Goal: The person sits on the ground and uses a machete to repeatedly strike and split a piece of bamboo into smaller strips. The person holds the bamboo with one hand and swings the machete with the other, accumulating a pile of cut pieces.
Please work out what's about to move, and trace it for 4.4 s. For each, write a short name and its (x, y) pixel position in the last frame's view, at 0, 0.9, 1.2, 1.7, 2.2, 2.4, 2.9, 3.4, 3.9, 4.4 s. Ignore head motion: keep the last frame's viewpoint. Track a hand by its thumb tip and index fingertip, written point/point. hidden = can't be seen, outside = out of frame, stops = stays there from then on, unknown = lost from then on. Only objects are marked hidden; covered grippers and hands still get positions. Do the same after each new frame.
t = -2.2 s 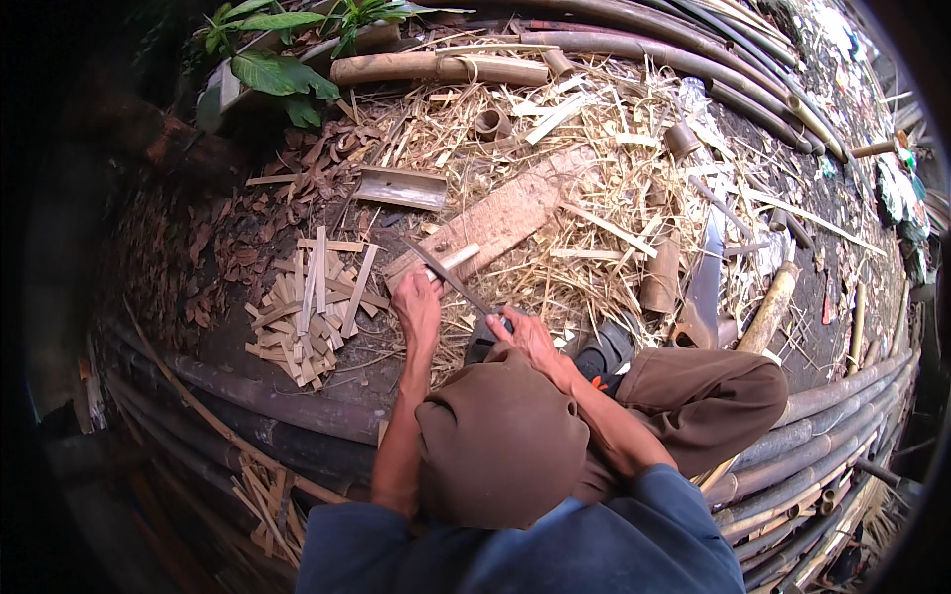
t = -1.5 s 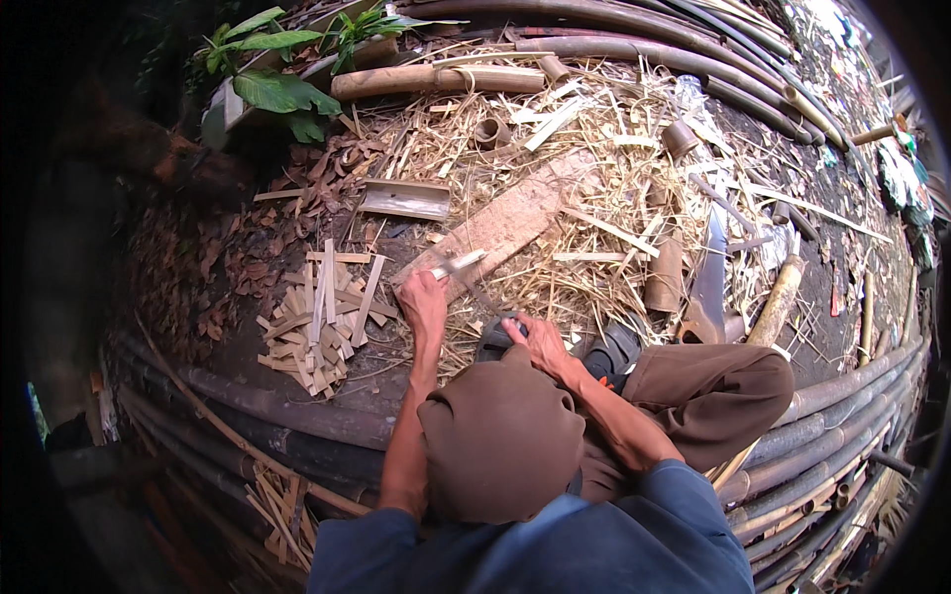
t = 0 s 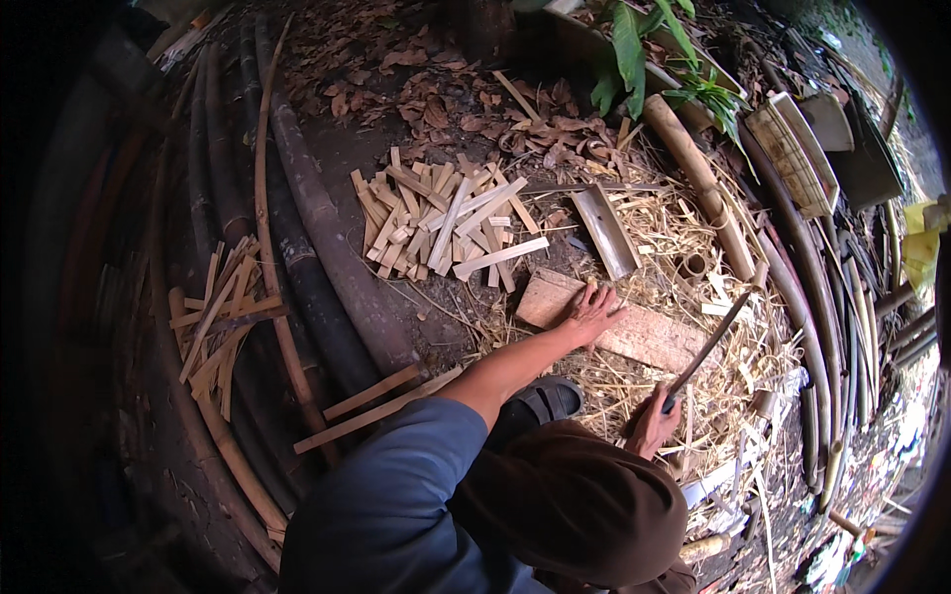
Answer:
machete with black handle: (704, 352) (614, 415) (617, 398) (600, 382) (607, 383) (655, 387) (705, 403) (687, 402) (668, 394) (693, 364)
wooden plank: (617, 324) (620, 343) stops
half-round bamboo section: (606, 232) (606, 232) (612, 240) (639, 290) (646, 298) (649, 327) (642, 348) (646, 361) (653, 322) (645, 349)
left hand: (587, 353)/(626, 307) (594, 239)/(581, 237) (579, 225)/(568, 225) (608, 275)/(628, 258) (617, 276)/(622, 263) (622, 294)/(636, 275) (598, 297)/(610, 308) (615, 289)/(626, 324) (665, 320)/(663, 299) (643, 364)/(640, 353)
right hand: (665, 384)/(658, 399) (602, 414)/(596, 424) (577, 427)/(571, 438) (560, 412)/(553, 423) (576, 410)/(568, 419) (638, 412)/(607, 409) (660, 411)/(643, 413) (637, 413)/(642, 415) (628, 426)/(630, 435) (663, 418)/(655, 407)

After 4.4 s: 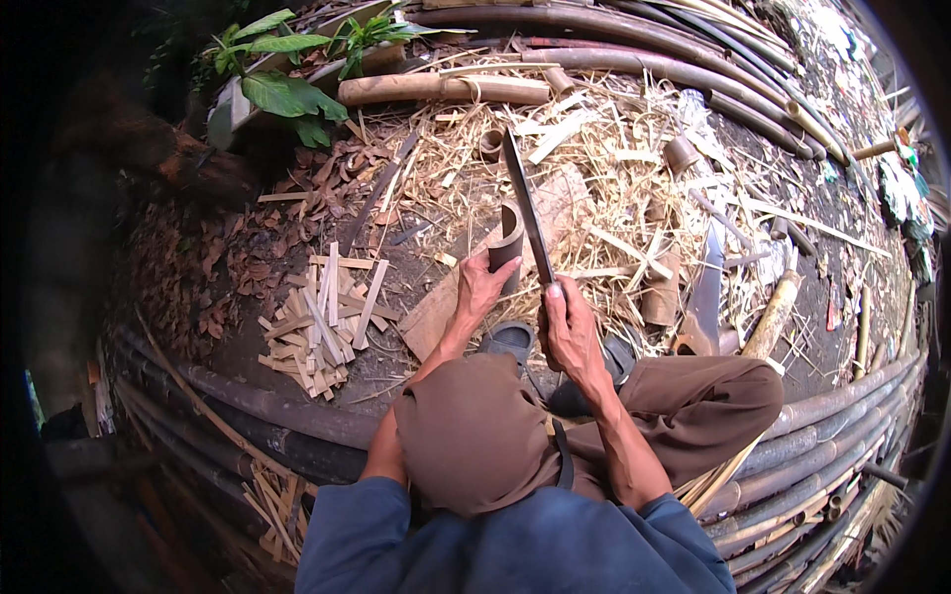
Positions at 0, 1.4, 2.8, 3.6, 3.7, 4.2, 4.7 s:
machete with black handle: (530, 223) (519, 183) (584, 210) (549, 261) (540, 247) (432, 304) (450, 280)
half-round bamboo section: (507, 248) (522, 209) (549, 200) (593, 227) stops
flat bamboo slat: hidden hidden hidden (473, 197) (461, 239) (459, 267) (457, 279)
left hand: (519, 260)/(512, 253) (525, 249)/(516, 232) (525, 238)/(516, 237) (485, 225)/(484, 223) (475, 239)/(474, 237) (469, 307)/(457, 294) (450, 295)/(459, 277)
right hand: (553, 288)/(549, 283) (536, 272)/(543, 262) (590, 240)/(603, 231) (555, 315)/(568, 304) (561, 307)/(575, 285) (498, 314)/(508, 303) (520, 302)/(527, 289)

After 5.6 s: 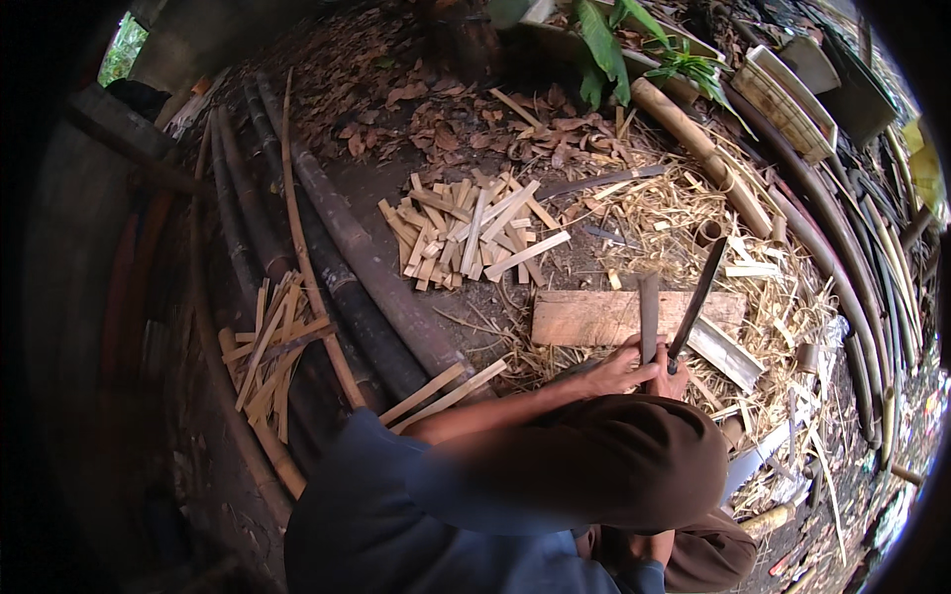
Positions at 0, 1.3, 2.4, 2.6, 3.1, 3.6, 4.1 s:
machete with black handle: (695, 304) (731, 346) (610, 297) (625, 289) (681, 310) (619, 293) (725, 320)
flat bamboo slat: (649, 319) (646, 314) (654, 298) (649, 294) (614, 317) (642, 282) (603, 313)
left hand: (650, 356)/(656, 335) (621, 340)/(632, 328) (629, 339)/(628, 335) (630, 336)/(630, 332) (601, 293)/(627, 314) (626, 315)/(622, 315) (588, 352)/(598, 328)
right hand: (664, 345)/(657, 356) (713, 362)/(716, 362) (652, 356)/(663, 349) (659, 343)/(669, 333) (673, 332)/(674, 337) (646, 352)/(659, 351) (715, 362)/(725, 356)

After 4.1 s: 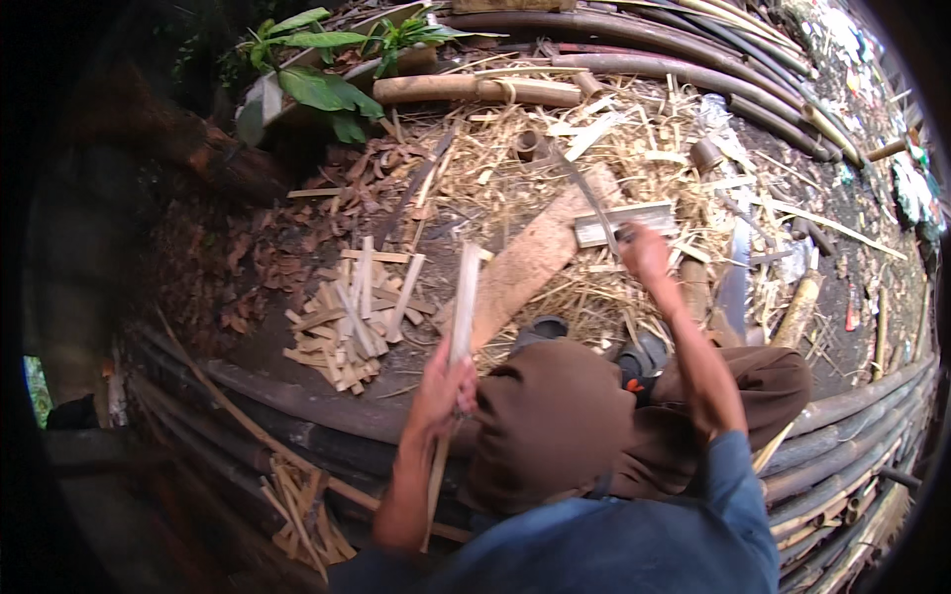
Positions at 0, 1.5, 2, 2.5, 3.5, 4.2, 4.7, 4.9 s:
machete with black handle: (591, 203) (547, 226) (542, 234) (540, 233) (534, 212) (498, 241) (535, 287) (545, 268)
flat bamboo slat: (464, 309) (517, 252) (535, 262) (536, 260) (538, 248) (519, 262) (495, 260) (497, 258)
left hand: (478, 350)/(474, 322) (533, 257)/(525, 250) (549, 270)/(541, 261) (545, 270)/(541, 255) (546, 256)/(540, 247) (511, 256)/(503, 270) (455, 251)/(458, 248) (494, 248)/(488, 232)
right hand: (615, 242)/(620, 229) (566, 280)/(565, 248) (563, 273)/(543, 290) (562, 272)/(543, 266) (555, 272)/(551, 249) (525, 295)/(529, 300) (552, 319)/(555, 332) (557, 302)/(561, 283)

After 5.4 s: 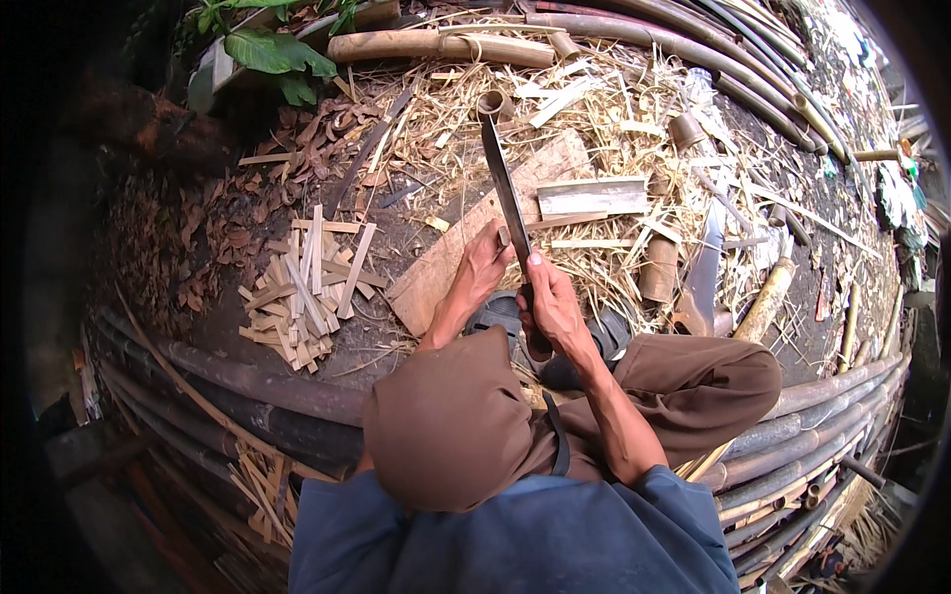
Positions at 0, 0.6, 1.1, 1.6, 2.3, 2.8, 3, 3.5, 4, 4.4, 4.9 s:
machete with black handle: (510, 211) (513, 214) (505, 207) (510, 186) (485, 165) (487, 216) (497, 200) (488, 208) (480, 220) (479, 231) (481, 265)
flat bamboo slat: (504, 238) (508, 236) (505, 233) (512, 224) (487, 206) (490, 205) (511, 189) (506, 187) (503, 188) (501, 189) (472, 207)
left hand: (517, 244)/(509, 235) (526, 247)/(513, 222) (516, 242)/(510, 230) (520, 239)/(515, 229) (463, 285)/(446, 257) (507, 211)/(495, 186) (528, 193)/(513, 178) (527, 186)/(517, 181) (525, 187)/(513, 182) (524, 186)/(512, 182) (466, 170)/(457, 166)
right hand: (533, 257)/(514, 244) (535, 258)/(513, 260) (525, 261)/(519, 240) (530, 261)/(524, 239) (517, 245)/(523, 211) (497, 273)/(506, 240) (519, 261)/(521, 247) (518, 257)/(521, 246) (507, 271)/(510, 256) (508, 274)/(509, 260) (514, 296)/(515, 282)

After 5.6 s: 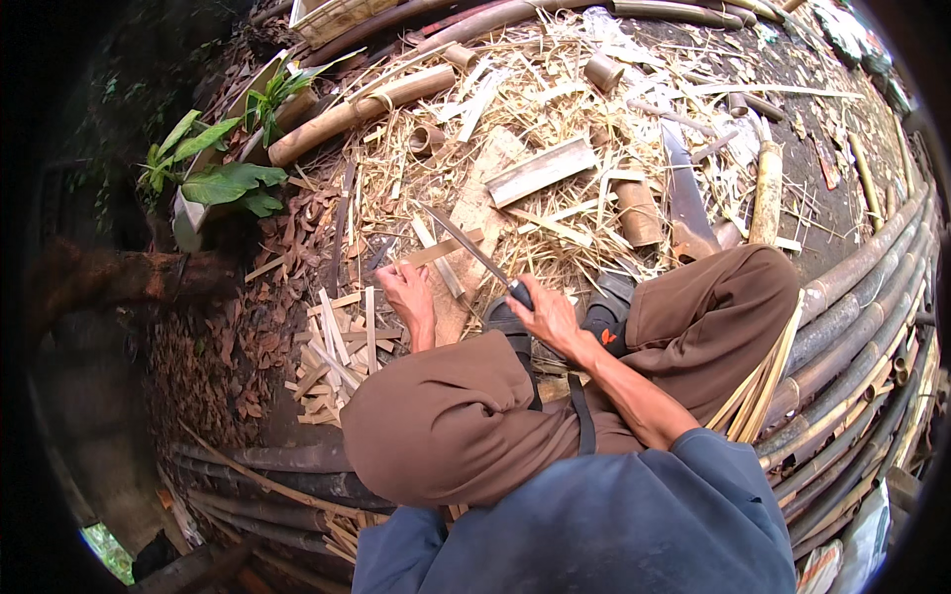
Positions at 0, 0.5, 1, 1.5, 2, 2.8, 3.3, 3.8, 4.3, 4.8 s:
machete with black handle: (475, 254) (452, 272) (503, 264) (509, 264) (519, 261) (520, 266) (513, 264) (489, 276) (477, 240) (466, 220)
flat bamboo slat: (438, 251) (453, 252) (454, 256) (458, 248) (373, 305) hidden hidden hidden hidden hidden
thin pale bamboo strip: (437, 257) (437, 257) (437, 257) (437, 257) (437, 257) (432, 249) (419, 256) (435, 267) (443, 246) (464, 252)
left hand: (402, 260)/(402, 263) (409, 258)/(416, 265) (428, 256)/(437, 259) (427, 250)/(436, 255) (362, 351)/(360, 343) (444, 246)/(426, 243) (412, 244)/(411, 238) (409, 272)/(421, 271) (453, 247)/(445, 234) (485, 252)/(477, 244)
right hand: (508, 300)/(521, 282) (492, 306)/(502, 306) (521, 289)/(527, 296) (528, 304)/(535, 308) (541, 293)/(546, 303) (544, 296)/(552, 307) (537, 299)/(548, 304) (514, 308)/(523, 314) (512, 293)/(516, 275) (495, 251)/(485, 271)

